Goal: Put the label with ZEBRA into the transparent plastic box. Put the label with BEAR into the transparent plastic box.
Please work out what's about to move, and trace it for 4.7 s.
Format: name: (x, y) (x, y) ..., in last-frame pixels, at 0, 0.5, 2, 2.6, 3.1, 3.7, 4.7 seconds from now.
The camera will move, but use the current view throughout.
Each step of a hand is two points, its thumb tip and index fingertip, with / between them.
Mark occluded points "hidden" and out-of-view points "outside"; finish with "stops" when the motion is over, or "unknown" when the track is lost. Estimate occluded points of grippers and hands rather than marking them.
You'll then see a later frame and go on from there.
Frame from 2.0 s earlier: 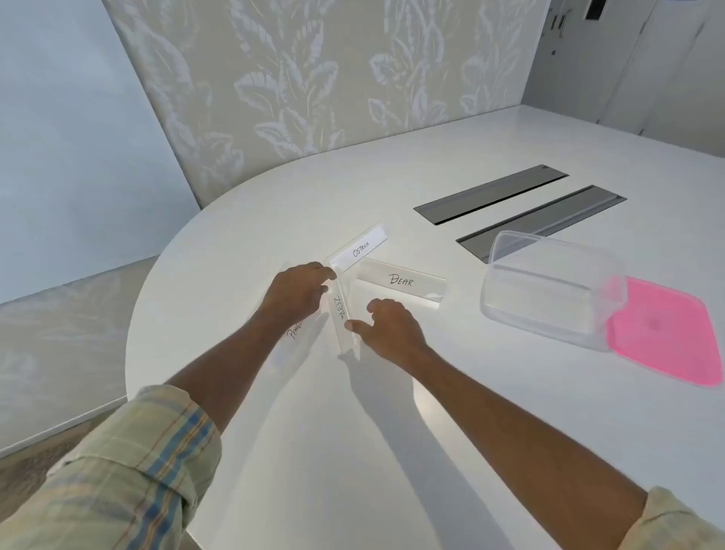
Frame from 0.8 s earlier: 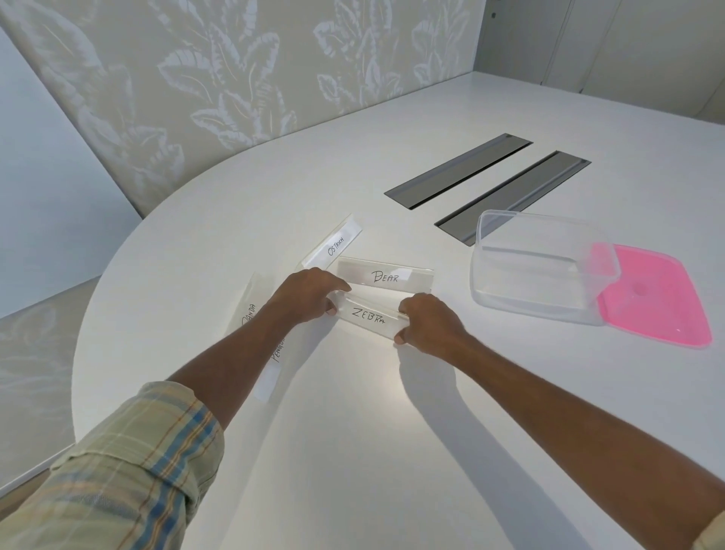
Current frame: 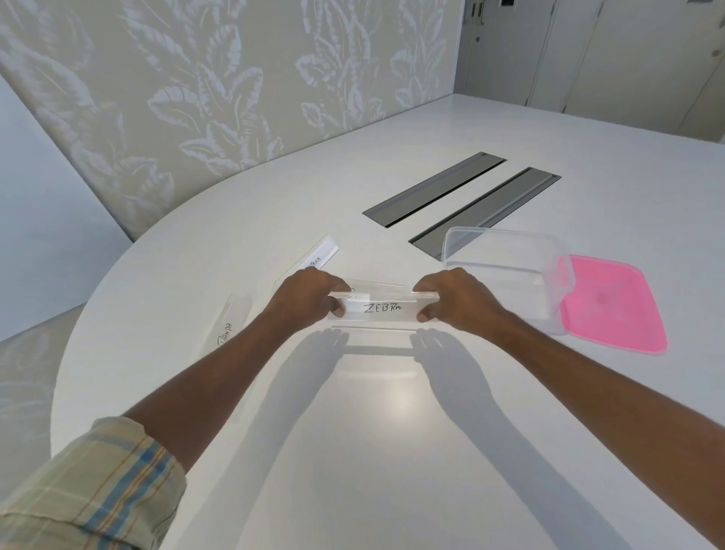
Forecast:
ZEBRA label: (383, 307) (465, 242) (496, 273) (490, 272) stops
BEAR label: (374, 289) (374, 289) (374, 289) (374, 289) (374, 289) (356, 292) (382, 253)
left hand: (324, 302)/(346, 291) (402, 244)/(416, 240) (452, 263)/(454, 256) (462, 233)/(463, 225) (347, 251)/(354, 236) (315, 290)/(327, 273) (332, 244)/(348, 234)
right hand: (423, 318)/(418, 294) (509, 255)/(505, 234) (527, 285)/(525, 267) (515, 254)/(515, 239) (433, 243)/(434, 233) (386, 302)/(392, 287) (422, 255)/(420, 242)

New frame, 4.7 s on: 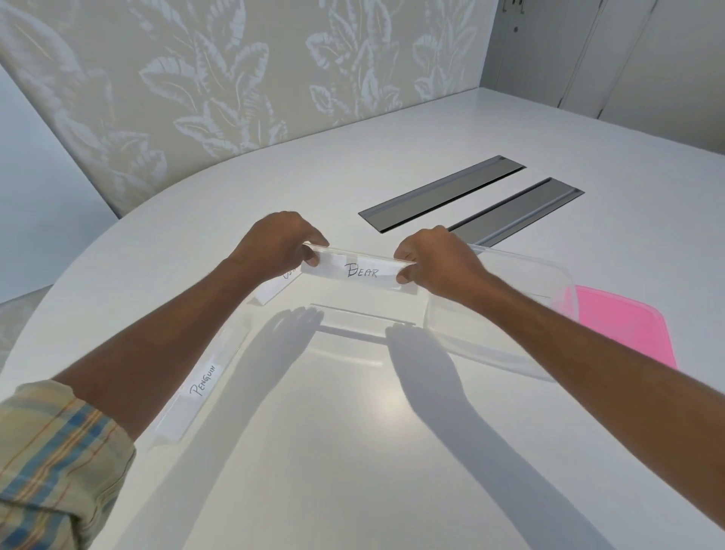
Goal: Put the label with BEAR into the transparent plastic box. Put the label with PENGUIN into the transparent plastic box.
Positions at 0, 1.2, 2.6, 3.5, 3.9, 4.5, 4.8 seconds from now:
BEAR label: (360, 270) (504, 302) (494, 327) stops
left hand: (307, 253)/(327, 243) (452, 290)/(456, 278) (469, 279)/(465, 274) (212, 352)/(199, 335) (181, 424)/(148, 408) (171, 434)/(148, 445) (168, 429)/(150, 438)
right hand: (406, 277)/(406, 261) (541, 314)/(538, 292) (526, 306)/(527, 292) (299, 310)/(292, 291) (249, 336)/(227, 308) (251, 341)/(224, 328) (262, 339)/(238, 325)

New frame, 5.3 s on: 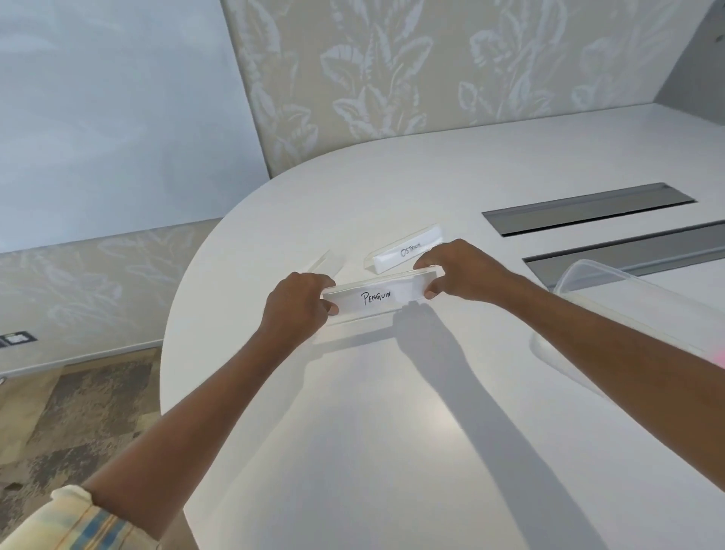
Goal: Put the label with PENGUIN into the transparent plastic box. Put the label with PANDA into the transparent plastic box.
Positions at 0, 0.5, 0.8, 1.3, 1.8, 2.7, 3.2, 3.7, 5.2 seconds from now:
PENGUIN label: (378, 295) (484, 268) (564, 266) (639, 296) (626, 335) (610, 350) stops
PANDA label: (322, 265) (322, 265) (322, 265) (322, 265) (322, 265) (322, 265) (322, 265) (322, 265) (307, 287)
left hand: (327, 307)/(334, 293) (421, 264)/(438, 248) (491, 253)/(511, 240) (566, 276)/(586, 265) (569, 315)/(577, 297) (554, 324)/(569, 314) (583, 283)/(582, 284) (421, 272)/(415, 263) (285, 315)/(274, 307)
right hand: (430, 294)/(421, 268) (548, 289)/(542, 265) (631, 298)/(627, 269) (705, 341)/(708, 309) (688, 377)/(692, 349) (700, 366)/(676, 359) (665, 345)/(674, 330) (544, 291)/(548, 281) (341, 266)/(327, 262)

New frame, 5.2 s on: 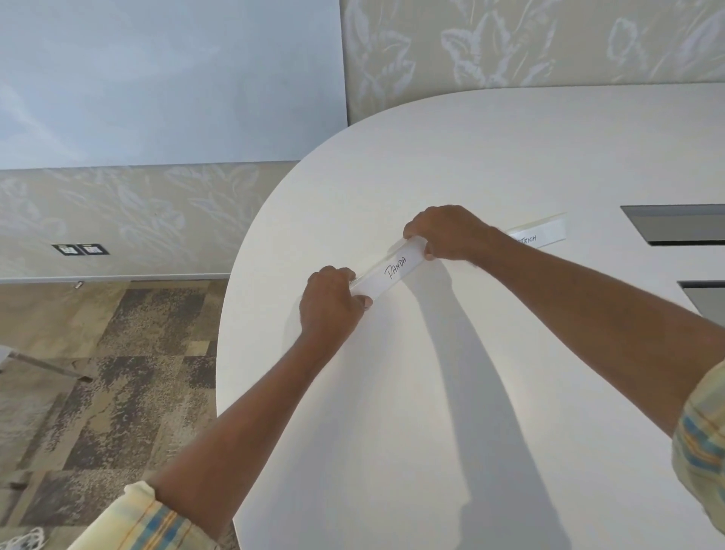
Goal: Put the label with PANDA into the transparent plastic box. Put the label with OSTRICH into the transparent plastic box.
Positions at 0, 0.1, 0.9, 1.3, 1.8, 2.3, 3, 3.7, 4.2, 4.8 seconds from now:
PANDA label: (391, 270) (392, 270) (446, 257) (587, 268) outside outside outside outside stops
left hand: (362, 300)/(350, 287) (357, 299)/(348, 286) (380, 269)/(393, 243) (500, 260)/(528, 232) outside outside outside outside (613, 264)/(606, 241) (507, 260)/(492, 233)
right hand: (436, 251)/(418, 242) (439, 254)/(420, 244) (527, 275)/(499, 250) (688, 318)/(671, 272) outside outside outside outside outside (585, 265)/(582, 221)

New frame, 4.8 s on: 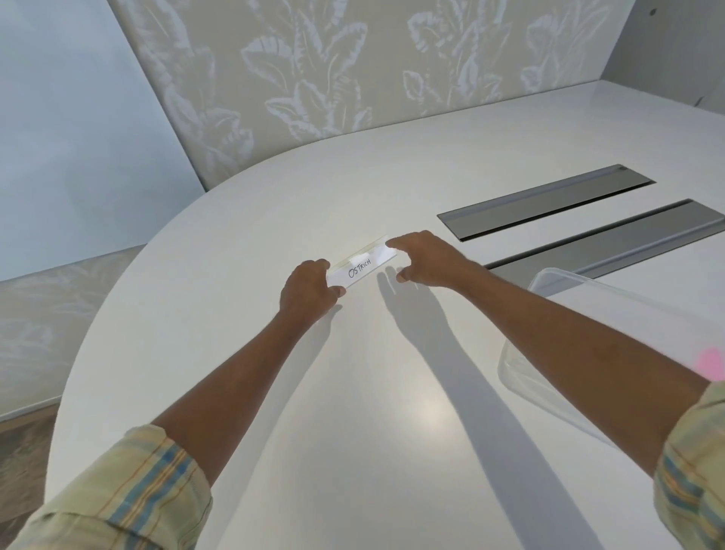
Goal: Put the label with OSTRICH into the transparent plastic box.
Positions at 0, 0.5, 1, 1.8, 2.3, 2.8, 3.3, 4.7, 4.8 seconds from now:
OSTRICH label: (361, 265) (361, 273) (367, 280) (424, 255) (571, 254) (652, 312) (621, 335) (616, 354) (616, 354)
left hand: (340, 289)/(325, 269) (324, 293)/(332, 282) (319, 292)/(334, 278) (352, 251)/(376, 235) (472, 239)/(508, 232) (549, 282)/(584, 277) (544, 300)/(569, 296) outside outside
right hand: (403, 276)/(393, 239) (400, 273)/(380, 240) (406, 267)/(395, 258) (483, 247)/(466, 242) (635, 261)/(617, 247) (710, 331)/(707, 307) (662, 353)/(666, 331) outside outside

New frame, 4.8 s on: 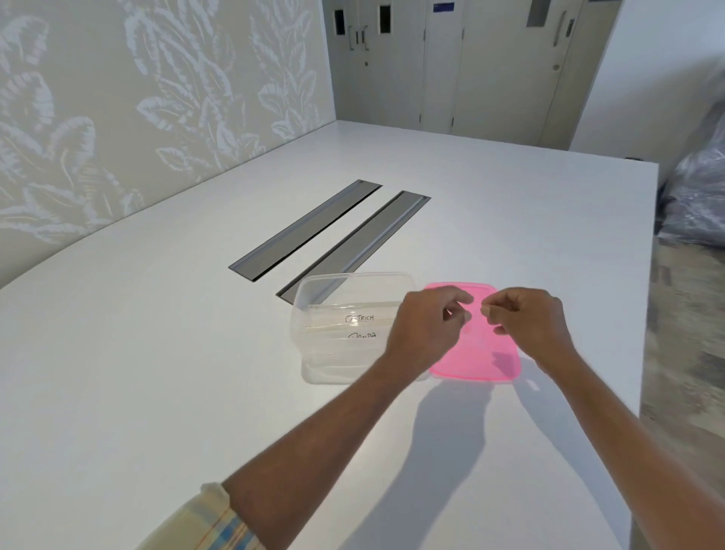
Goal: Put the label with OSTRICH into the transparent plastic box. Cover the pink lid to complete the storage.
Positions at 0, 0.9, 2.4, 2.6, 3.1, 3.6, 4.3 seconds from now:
pink plastic lid: (470, 332) (469, 324) (390, 262) (365, 279) (350, 304) (357, 308) (357, 309)
left hand: (463, 314)/(470, 303) (498, 375)/(495, 354) (323, 236)/(319, 237) (299, 256)/(294, 258) (284, 305)/(283, 293) (289, 311)/(289, 298) (287, 314)/(290, 300)
right hand: (491, 311)/(487, 311) (528, 360)/(527, 357) (457, 276)/(457, 277) (431, 290)/(435, 286) (408, 300)/(413, 293) (414, 306)/(419, 301) (412, 306)/(416, 298)

